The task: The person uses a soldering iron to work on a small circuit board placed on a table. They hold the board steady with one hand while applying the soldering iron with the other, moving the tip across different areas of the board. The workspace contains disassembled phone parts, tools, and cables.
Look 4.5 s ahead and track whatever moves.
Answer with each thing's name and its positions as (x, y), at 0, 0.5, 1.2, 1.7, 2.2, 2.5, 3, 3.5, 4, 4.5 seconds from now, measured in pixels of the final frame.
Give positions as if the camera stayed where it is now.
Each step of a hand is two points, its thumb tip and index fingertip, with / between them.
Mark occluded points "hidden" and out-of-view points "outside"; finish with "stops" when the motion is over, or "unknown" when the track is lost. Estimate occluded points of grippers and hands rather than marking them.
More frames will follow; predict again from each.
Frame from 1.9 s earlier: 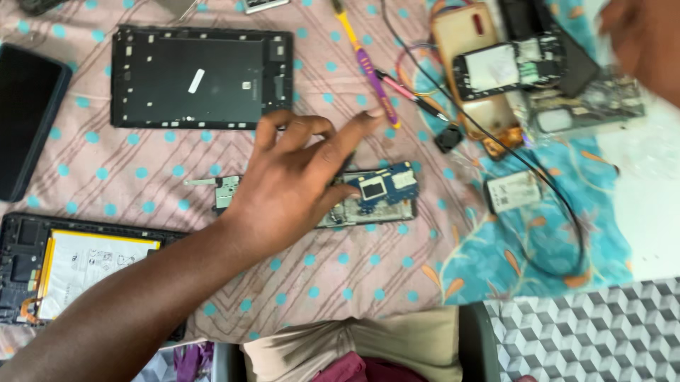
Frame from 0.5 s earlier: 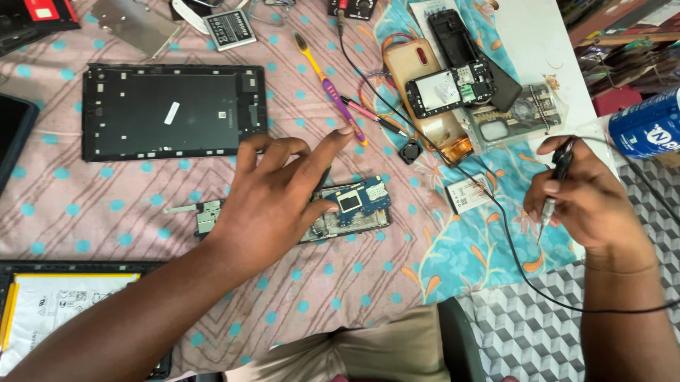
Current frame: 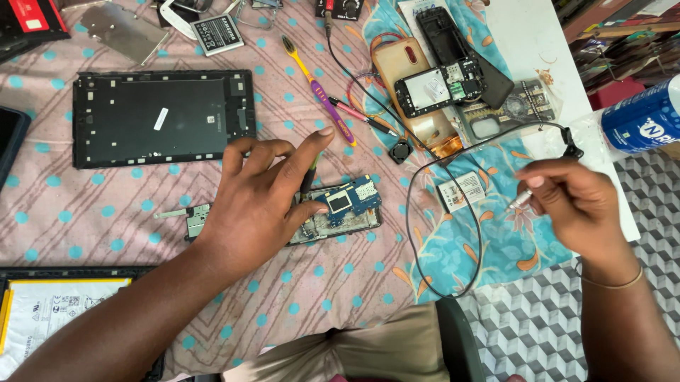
black corded soldering iron: (542, 183) (506, 188) (538, 142) (635, 119) (603, 137) (595, 138) (563, 154) (508, 149) (504, 143) (569, 283)
green and black screwdriver: (309, 176) (309, 176) (309, 176) (309, 176) (309, 176) (309, 176) (309, 176) (309, 176) (300, 159) (288, 171)
small blue circuit board: (345, 201) (343, 200) hidden hidden (335, 231) stops
left hand: (322, 211)/(322, 131) (321, 212)/(313, 127) (313, 184)/(308, 118) (464, 216)/(461, 200) (477, 213)/(475, 207) (462, 226)/(458, 206) (384, 96)/(399, 87) (269, 111)/(264, 92) (297, 170)/(286, 150) (280, 183)/(277, 170)
right hand: (528, 180)/(524, 174) (504, 177)/(481, 169) (517, 149)/(544, 137) (638, 120)/(679, 71) (618, 126)/(657, 82) (598, 135)/(635, 90) (563, 152)/(585, 104) (504, 154)/(533, 110) (501, 150)/(526, 106) (482, 219)/(502, 163)

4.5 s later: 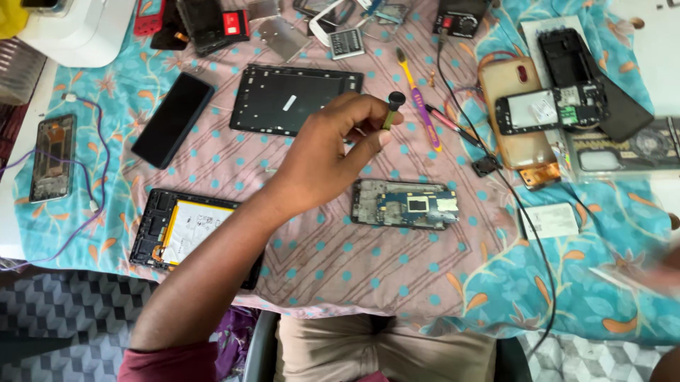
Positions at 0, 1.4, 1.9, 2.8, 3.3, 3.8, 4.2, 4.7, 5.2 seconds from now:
black corded soldering iron: (643, 289) (466, 175) (463, 180) (462, 181) (460, 181) (461, 184) (460, 186) (461, 189) (444, 219)
green and black screwdriver: (387, 123) (385, 146) (386, 150) (378, 146) stops
left hand: (382, 138)/(382, 127) (389, 162)/(395, 116) (390, 167)/(402, 120) (383, 162)/(392, 123) stops
right hand: (558, 209)/(590, 156) (466, 182)/(479, 154) (464, 186)/(480, 158) (463, 187)/(479, 160) (462, 187)/(475, 160) (462, 192)/(475, 163) (462, 195)/(473, 164) (464, 198)/(472, 169) (439, 223)/(437, 202)

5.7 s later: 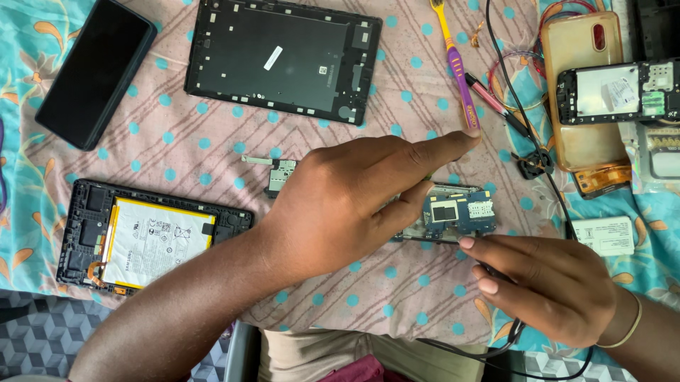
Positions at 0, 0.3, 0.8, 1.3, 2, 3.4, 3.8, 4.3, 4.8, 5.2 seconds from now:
black corded soldering iron: (489, 270) (475, 288) (475, 289) (477, 293) (512, 249) (506, 259) (475, 287) stops
green and black screwdriver: (432, 174) (436, 174) (444, 175) (448, 171) (447, 175) (440, 163) (435, 155) stops
left hand: (425, 188)/(466, 134) (427, 191)/(478, 139) (441, 187)/(473, 134) (446, 184)/(474, 133) (450, 187)/(473, 134) (441, 180)/(454, 110) (437, 173)/(443, 101) stops
right hand: (470, 279)/(485, 269) (462, 284)/(475, 287) (459, 283)/(475, 290) (456, 286)/(468, 290) (495, 252)/(526, 246) (481, 254)/(520, 267) (459, 278)/(493, 301) (456, 276)/(486, 299) (457, 274)/(491, 302) (457, 272)/(492, 300)

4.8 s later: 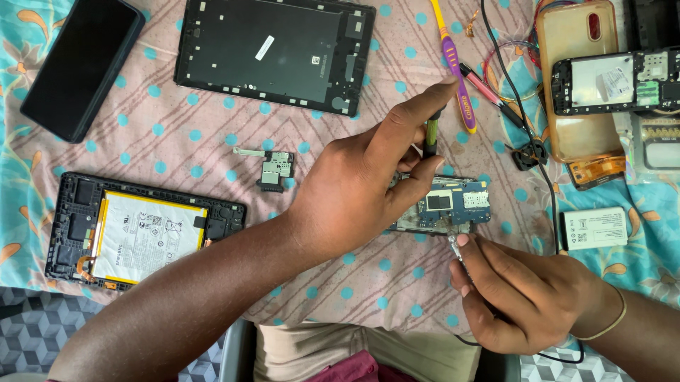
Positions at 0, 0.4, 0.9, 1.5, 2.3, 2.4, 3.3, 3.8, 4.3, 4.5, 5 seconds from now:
black corded soldering iron: (467, 276) (467, 274) (495, 258) (488, 253) (479, 260) (479, 259) (478, 260) (479, 261) (472, 260) (474, 261) (478, 260)
left hand: (435, 163)/(440, 85) (432, 162)/(442, 87) (434, 163)/(441, 85) (436, 165)/(442, 89) (439, 165)/(447, 90) stops
right hand: (452, 264)/(486, 290) (452, 262)/(486, 288) (469, 260)/(509, 269) (464, 254)/(499, 258) (453, 258)/(489, 265) stops

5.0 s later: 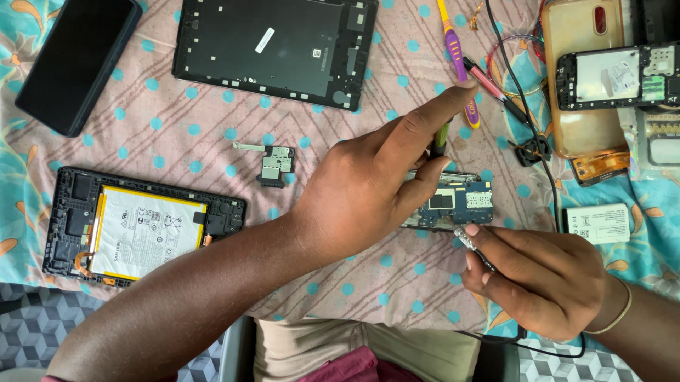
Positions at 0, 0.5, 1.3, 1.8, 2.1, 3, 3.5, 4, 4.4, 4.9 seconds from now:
black corded soldering iron: (483, 261) (483, 263) (493, 260) (496, 252) (505, 251) (506, 255) (516, 245) (529, 227) (530, 217) (534, 217)
left hand: (442, 163)/(458, 86) (444, 162)/(457, 92) (444, 165)/(462, 87) (443, 165)/(465, 86) (445, 164)/(465, 84) (445, 164)/(471, 90) stops
right hand: (460, 255)/(491, 267) (465, 251)/(493, 268) (472, 251)/(507, 273) (469, 250)/(508, 267) (477, 245)/(515, 260) (481, 244)/(518, 265) (491, 232)/(527, 255) (503, 218)/(542, 228) (504, 211)/(543, 219) (508, 211)/(543, 218)

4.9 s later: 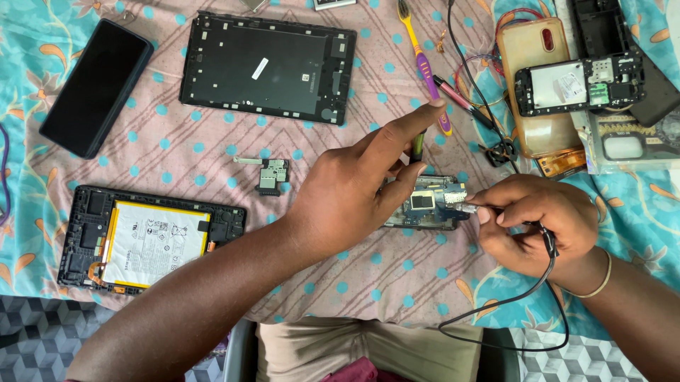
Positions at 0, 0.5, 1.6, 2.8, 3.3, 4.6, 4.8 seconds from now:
black corded soldering iron: (500, 213) (497, 208) (497, 203) (491, 200) (482, 207) (489, 203) (492, 201)
right hand: (478, 211)/(507, 213) (475, 207)/(504, 209) (475, 202)/(509, 197) (471, 200)/(507, 192) (460, 206)/(492, 202) (469, 208)/(498, 203) (470, 205)/(500, 199)

